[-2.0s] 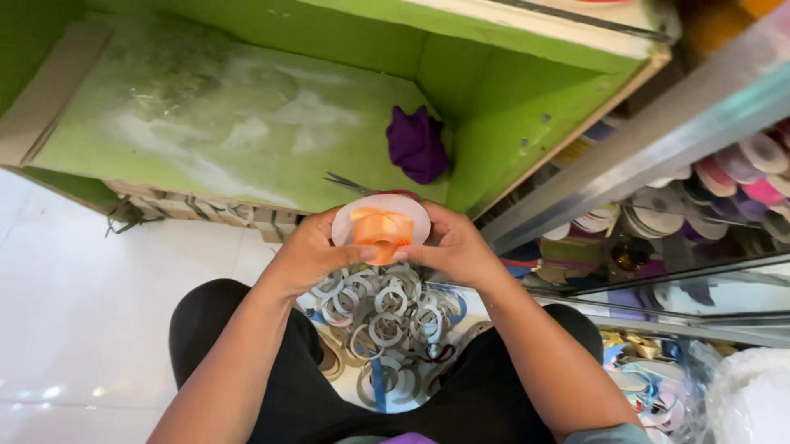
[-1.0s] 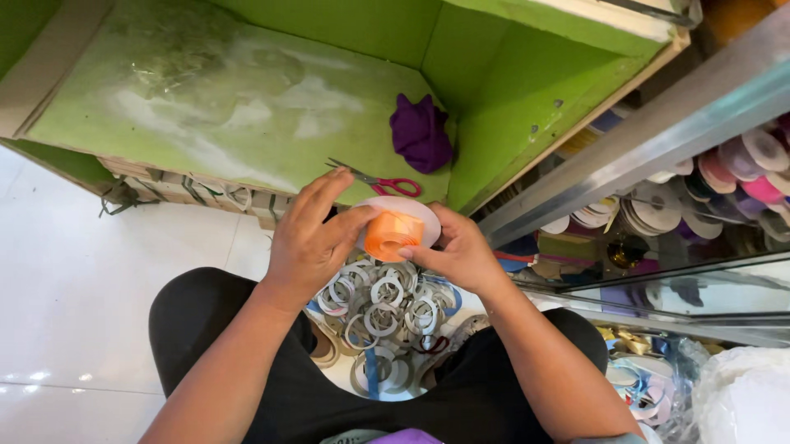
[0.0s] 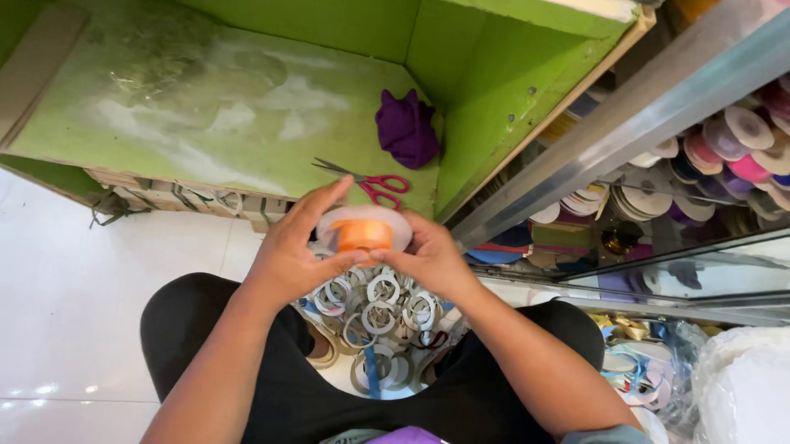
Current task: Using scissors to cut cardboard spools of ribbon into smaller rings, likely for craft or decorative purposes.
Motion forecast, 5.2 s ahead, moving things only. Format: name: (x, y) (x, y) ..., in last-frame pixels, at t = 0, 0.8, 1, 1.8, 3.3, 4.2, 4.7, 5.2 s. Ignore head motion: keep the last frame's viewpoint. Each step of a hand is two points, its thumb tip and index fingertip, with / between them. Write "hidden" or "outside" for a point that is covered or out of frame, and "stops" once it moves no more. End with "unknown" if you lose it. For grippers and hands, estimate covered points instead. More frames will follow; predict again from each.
orange ribbon spool: (364, 234) (287, 197) (289, 195) (322, 182) (342, 206) (355, 234) (359, 251) (370, 203)
pink-handled scissors: (367, 183) (361, 185) (364, 186) (401, 237) (404, 234) (416, 247) (420, 253) (429, 226)
left hand: (365, 261)/(346, 181) (281, 198)/(274, 187) (279, 195)/(275, 183) (311, 193)/(311, 173) (340, 218)/(333, 206) (358, 258)/(357, 233) (355, 273)/(359, 251) (356, 214)/(364, 197)
right hand: (373, 258)/(382, 228) (379, 202)/(378, 178) (376, 203)/(384, 189) (402, 279)/(404, 253) (400, 271)/(405, 261) (416, 285)/(425, 267) (427, 296)/(435, 274) (423, 267)/(431, 257)

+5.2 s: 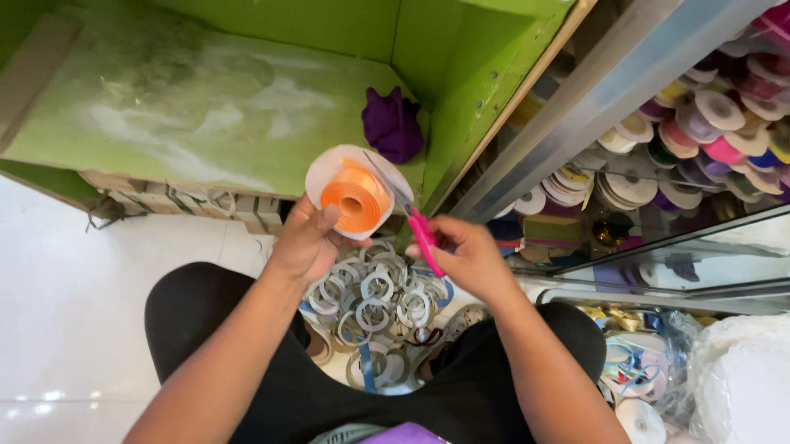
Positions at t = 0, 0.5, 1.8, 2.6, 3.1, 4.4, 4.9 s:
orange ribbon spool: (354, 195) (350, 213) (348, 188) (344, 200) (344, 213) (359, 193) (349, 212)
pink-handled scissors: (413, 217) (414, 230) (411, 201) (411, 216) (409, 224) (412, 209) (406, 223)
left hand: (340, 205)/(349, 189) (346, 229)/(344, 206) (322, 204)/(341, 157) (353, 209)/(346, 198) (356, 230)/(349, 213) (356, 192)/(353, 175) (351, 219)/(357, 191)
right hand: (408, 257)/(417, 247) (412, 265)/(426, 251) (405, 239)/(417, 230) (412, 251)/(426, 239) (407, 261)/(424, 245) (405, 248)/(419, 235) (407, 263)/(419, 249)

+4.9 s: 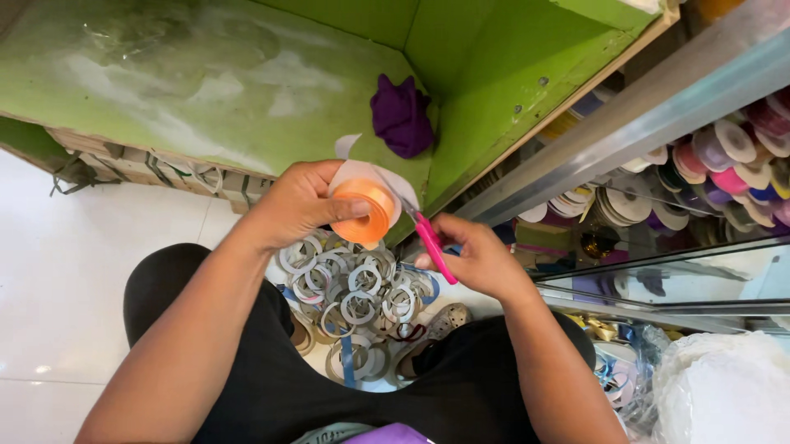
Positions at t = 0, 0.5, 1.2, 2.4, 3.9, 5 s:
orange ribbon spool: (364, 206) (367, 172) (376, 193) (369, 203) (337, 145) (338, 178)
pink-handled scissors: (418, 222) (421, 209) (425, 214) (417, 219) (359, 187) (390, 182)
yellow cardboard ring: hidden hidden hidden hidden (332, 126) (316, 107)
left hand: (367, 214)/(373, 184) (356, 168)/(365, 160) (376, 200)/(375, 185) (377, 207)/(379, 190) (326, 130)/(333, 126) (332, 173)/(344, 160)
right hand: (416, 263)/(429, 249) (409, 245)/(418, 238) (412, 256)/(425, 235) (408, 263)/(420, 240) (353, 181)/(369, 170) (394, 224)/(401, 196)

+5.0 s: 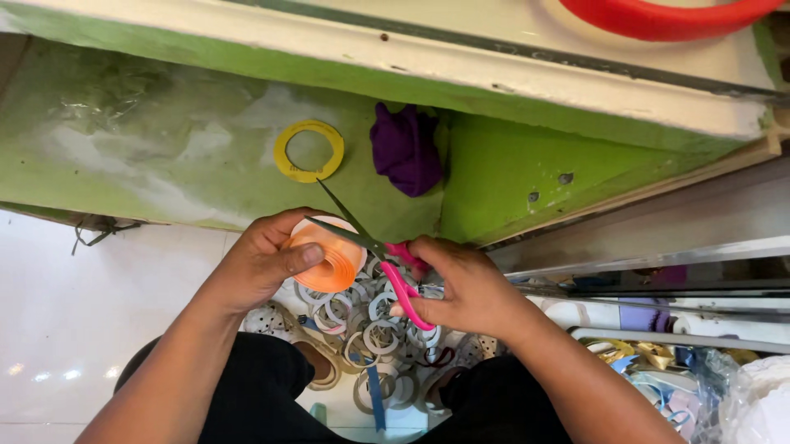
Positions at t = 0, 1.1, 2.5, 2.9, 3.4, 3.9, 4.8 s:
orange ribbon spool: (327, 255) (304, 273) (423, 342) (374, 358) (372, 371) (335, 340) (384, 355)
pink-handled scissors: (385, 259) (384, 270) (402, 216) (402, 216) (351, 183) (386, 252) (496, 388)
left hand: (319, 253)/(334, 230) (310, 285)/(328, 258) (398, 298)/(417, 287) (366, 365)/(367, 339) (365, 376)/(360, 360) (313, 341)/(329, 305) (382, 350)/(369, 311)
right hand: (393, 309)/(402, 264) (398, 296)/(395, 287) (471, 361)/(448, 364) (432, 321)/(403, 295) (359, 188)/(368, 193) (410, 273)/(409, 262) outside/(496, 368)

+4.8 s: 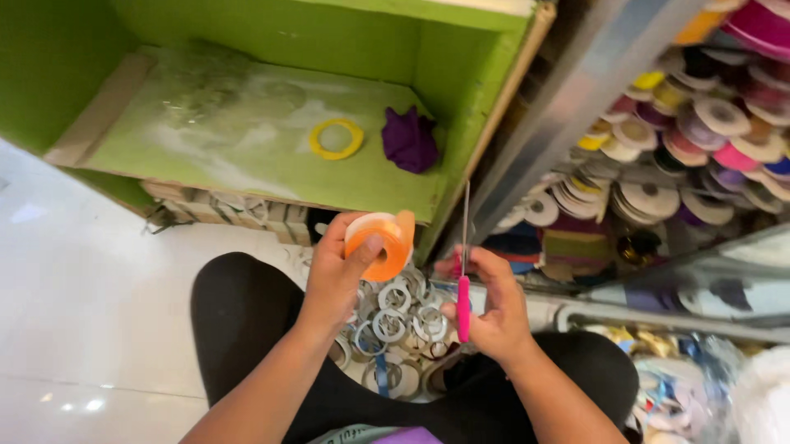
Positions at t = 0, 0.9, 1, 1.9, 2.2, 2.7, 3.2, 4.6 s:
orange ribbon spool: (378, 247) (379, 333) (367, 323) (362, 225) (430, 255) (463, 255) (432, 262) (431, 260)
pink-handled scissors: (464, 277) (372, 180) (367, 176) (379, 183) (377, 189) stops
left hand: (375, 235)/(369, 218) (375, 317)/(382, 305) (362, 313)/(368, 298) (338, 223)/(342, 212) (421, 240)/(427, 218) (454, 231)/(462, 227) (424, 238)/(431, 245) (425, 227)/(437, 244)
right hand: (437, 310)/(460, 249) (395, 200)/(377, 182) (393, 196)/(377, 183) (399, 194)/(385, 178) (437, 298)/(424, 246) (468, 287)/(461, 250) (437, 294)/(421, 260) (435, 292)/(424, 255)

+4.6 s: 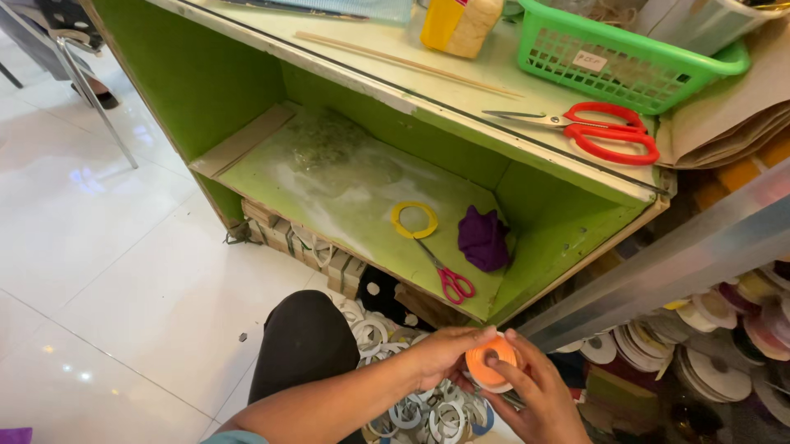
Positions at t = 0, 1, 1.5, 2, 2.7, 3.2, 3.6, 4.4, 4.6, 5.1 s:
orange ribbon spool: (491, 361) (509, 360) outside outside hidden hidden hidden hidden hidden hidden
purple ribbon spool: hidden hidden hidden hidden hidden outside outside outside outside (480, 362)
left hand: (495, 329)/(498, 347) (494, 344)/(502, 352) (464, 337)/(481, 337) (463, 331)/(474, 338) (454, 345)/(466, 347) (438, 349)/(446, 346) (460, 385)/(467, 380) (453, 389)/(460, 385) (440, 376)/(447, 369) (453, 333)/(474, 291)
right hand: (485, 394)/(488, 355) (497, 391)/(509, 356) outside outside outside outside outside outside outside (479, 376)/(494, 359)

